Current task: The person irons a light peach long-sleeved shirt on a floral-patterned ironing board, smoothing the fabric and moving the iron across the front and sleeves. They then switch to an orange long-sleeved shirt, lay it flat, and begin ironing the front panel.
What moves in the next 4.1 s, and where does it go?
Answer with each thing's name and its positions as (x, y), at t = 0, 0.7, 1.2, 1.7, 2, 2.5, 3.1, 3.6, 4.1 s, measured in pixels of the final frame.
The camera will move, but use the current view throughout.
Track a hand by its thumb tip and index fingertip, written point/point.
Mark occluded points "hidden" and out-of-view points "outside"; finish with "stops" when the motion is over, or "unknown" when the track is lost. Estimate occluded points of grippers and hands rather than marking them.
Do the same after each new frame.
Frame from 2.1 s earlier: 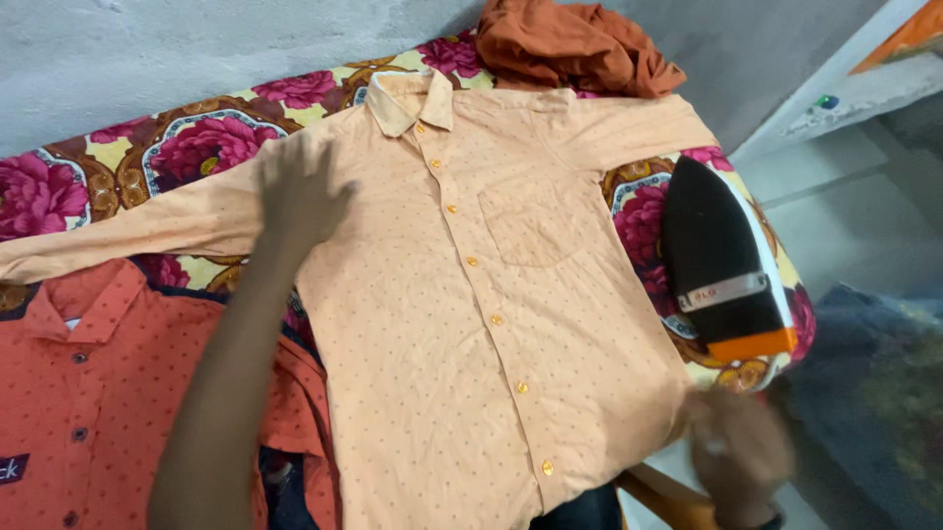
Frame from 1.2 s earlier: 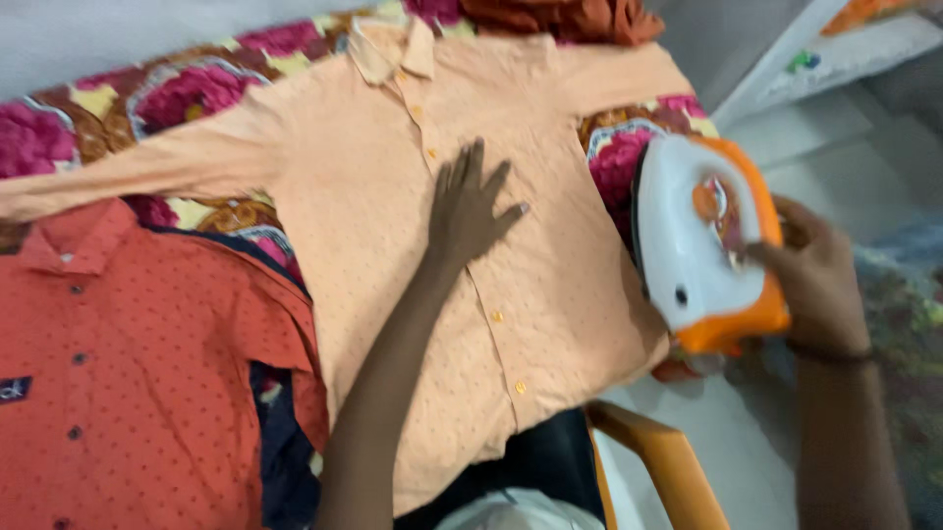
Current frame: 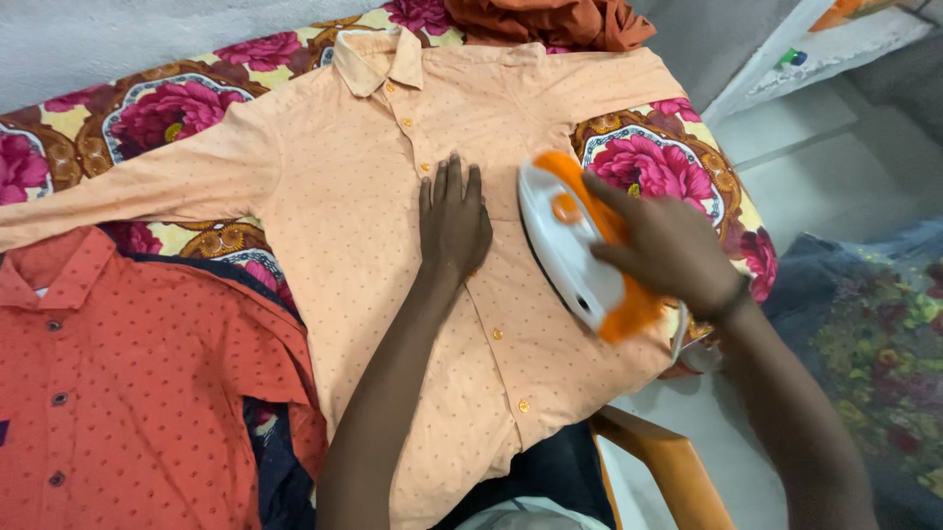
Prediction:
orange and white electric iron: (586, 244) (558, 278) (494, 166) (596, 417) (585, 401) (536, 280) (629, 409) (545, 189) (533, 164)
left hand: (480, 204)/(474, 166) (449, 190)/(431, 153) (446, 192)/(429, 155) (450, 194)/(436, 159) (449, 195)/(436, 161) (447, 193)/(436, 157) (494, 219)/(452, 155) (499, 263)/(458, 162) (494, 270)/(454, 165)
right hand: (596, 253)/(587, 174) (565, 287)/(564, 214) (489, 158)/(482, 95) (607, 432)/(602, 346) (598, 421)/(603, 342) (538, 280)/(530, 210) (629, 429)/(631, 348) (543, 186)/(549, 124) (535, 157)/(529, 89)

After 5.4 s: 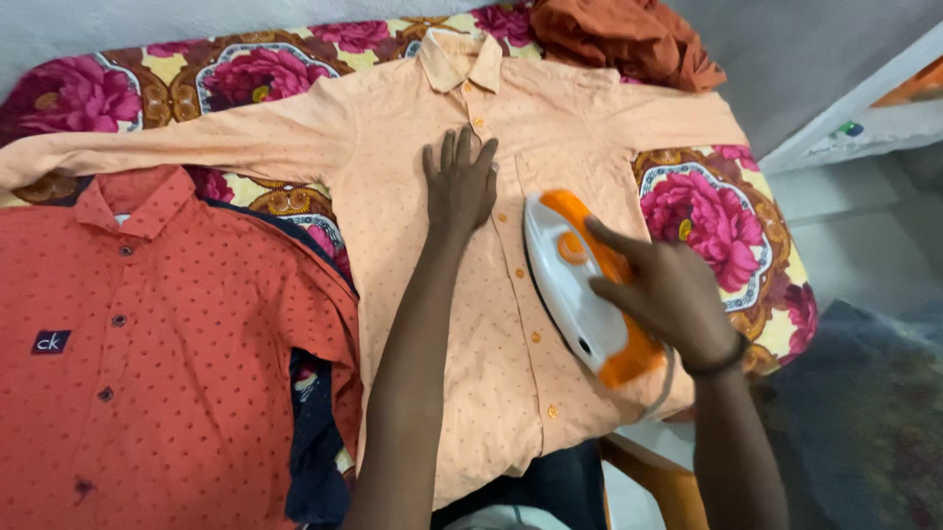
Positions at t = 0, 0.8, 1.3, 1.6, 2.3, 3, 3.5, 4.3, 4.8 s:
orange and white electric iron: (586, 286) (654, 440) (637, 209) (630, 210) (695, 380) (629, 243) (676, 391) (617, 203) (718, 411)
left hand: (493, 172)/(491, 144) (565, 201)/(557, 159) (557, 192)/(553, 154) (552, 192)/(545, 157) (554, 198)/(547, 162) (554, 198)/(544, 161) (557, 196)/(548, 158) (540, 188)/(542, 158) (550, 192)/(555, 163)
right hand: (594, 287)/(592, 223) (659, 472)/(672, 390) (635, 201)/(644, 147) (630, 200)/(641, 146) (701, 384)/(720, 321) (632, 238)/(642, 181) (689, 401)/(699, 329) (621, 196)/(632, 137) (741, 431)/(758, 358)

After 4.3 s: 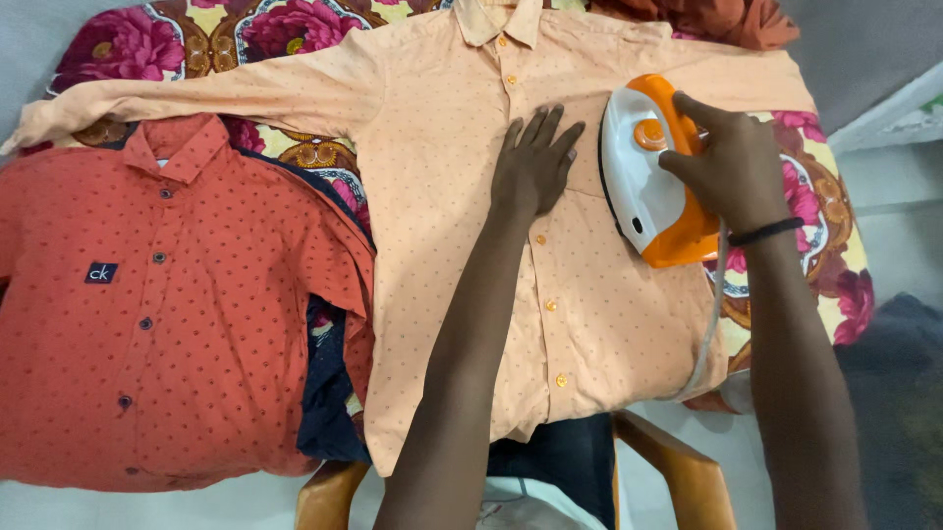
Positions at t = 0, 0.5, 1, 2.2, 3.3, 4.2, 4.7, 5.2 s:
orange and white electric iron: (656, 171) (744, 401) (661, 316) (656, 381) (598, 147) (632, 337) (503, 338) (465, 116)
left hand: (573, 152)/(579, 120) (584, 157)/(592, 125) (566, 131)/(556, 95) (534, 140)/(535, 116) (521, 133)/(523, 114) (504, 136)/(489, 106) (424, 149)/(404, 113) (424, 149)/(407, 116)
right hand: (661, 163)/(680, 95) (768, 426)/(798, 349) (676, 326)/(697, 261) (670, 408)/(680, 329) (597, 131)/(616, 79) (640, 338)/(667, 266) (508, 334)/(534, 263) (453, 77)/(462, 38)

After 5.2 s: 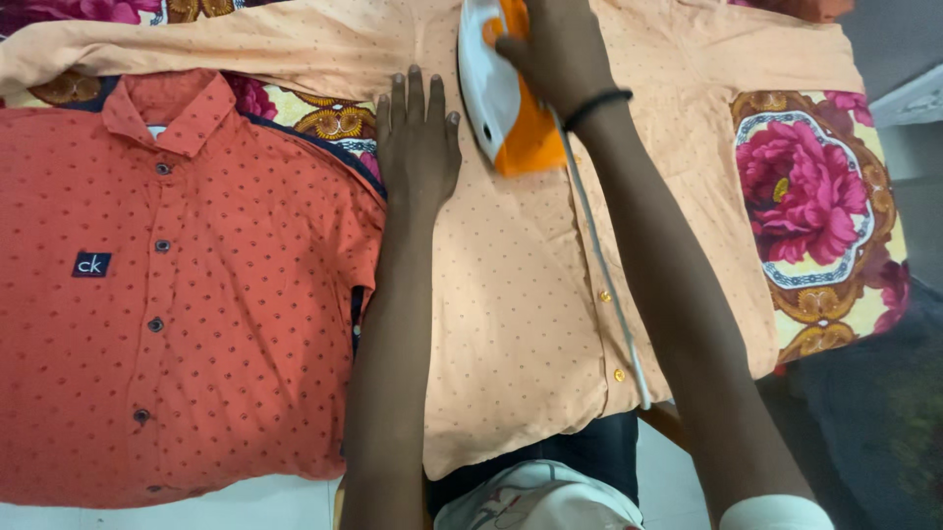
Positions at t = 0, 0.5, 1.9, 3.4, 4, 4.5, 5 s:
orange and white electric iron: (508, 81) (528, 167) (509, 66) (469, 51) (528, 357) (522, 313) (475, 122)
left hand: (452, 116)/(433, 78) (450, 118)/(436, 77) (449, 118)/(430, 74) (412, 122)/(388, 73) (409, 103)/(391, 61) (408, 99)/(399, 76) (398, 104)/(393, 71)
right hand: (497, 34)/outside (521, 137)/(540, 75) (505, 7)/outside outside (524, 344)/(528, 265) (511, 288)/(517, 226) (456, 64)/(465, 15)

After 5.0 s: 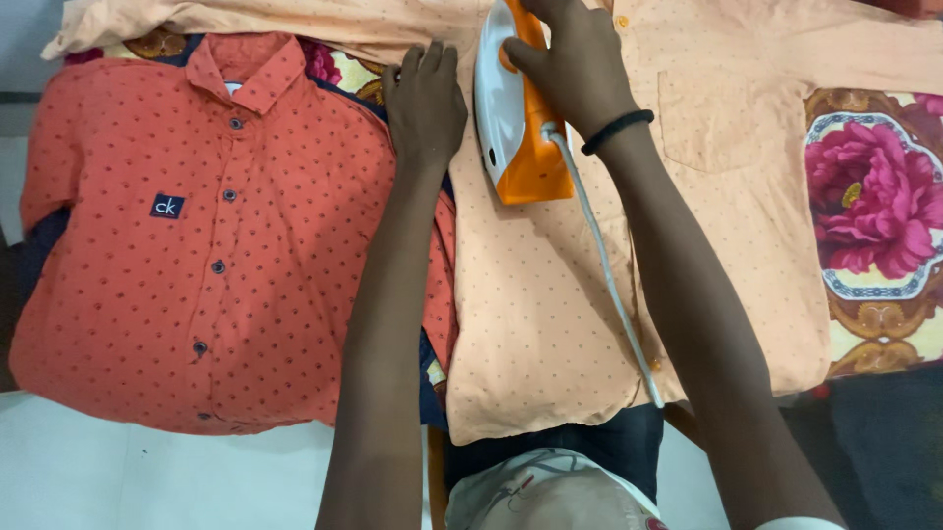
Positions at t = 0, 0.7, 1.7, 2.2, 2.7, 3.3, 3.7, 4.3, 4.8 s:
orange and white electric iron: (522, 103) (580, 374) (590, 110) (622, 285) outside (864, 312) (860, 157) (881, 309) (874, 446)
left hand: (449, 83)/(447, 49) (452, 78)/(449, 49) (450, 79)/(449, 53) (464, 71)/(466, 48) (510, 64)/(515, 12) (740, 143)/(738, 90) (739, 146)/(740, 94) stops
right hand: (508, 43)/outside (575, 375)/(583, 289) (586, 52)/(609, 9) (620, 256)/(640, 204) outside/(755, 464) (887, 292)/(930, 236) (884, 125)/(932, 71) (905, 310)/outside (904, 471)/outside

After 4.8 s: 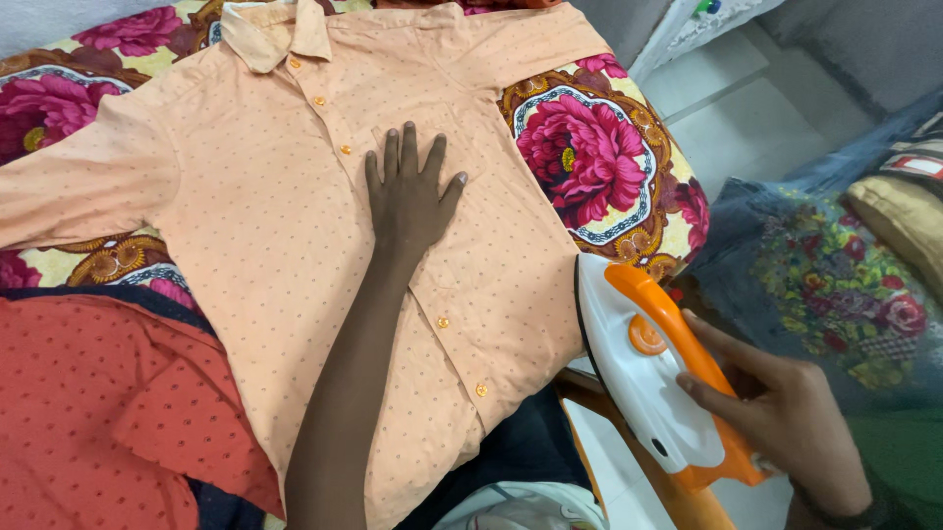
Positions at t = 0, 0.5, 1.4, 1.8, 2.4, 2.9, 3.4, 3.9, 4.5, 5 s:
orange and white electric iron: (660, 371) (646, 340) (547, 174) (596, 254) (653, 181) (492, 119) (417, 49) (436, 83) (400, 64) (495, 42)
left hand: (461, 177)/(439, 136) (460, 176)/(438, 135) (462, 176)/(439, 135) (461, 178)/(438, 134) (459, 178)/(436, 135) (420, 179)/(375, 108) (420, 175)/(362, 117) (423, 178)/(373, 112) (425, 176)/(374, 113) (419, 180)/(377, 123)
right hand: (684, 381)/(701, 319) (668, 344)/(679, 279) (551, 159)/(553, 103) (609, 245)/(613, 190) (707, 153)/(689, 139) (490, 80)/(498, 44) (397, 14)/outside (431, 73)/(412, 7) (390, 50)/outside (540, 31)/(531, 13)

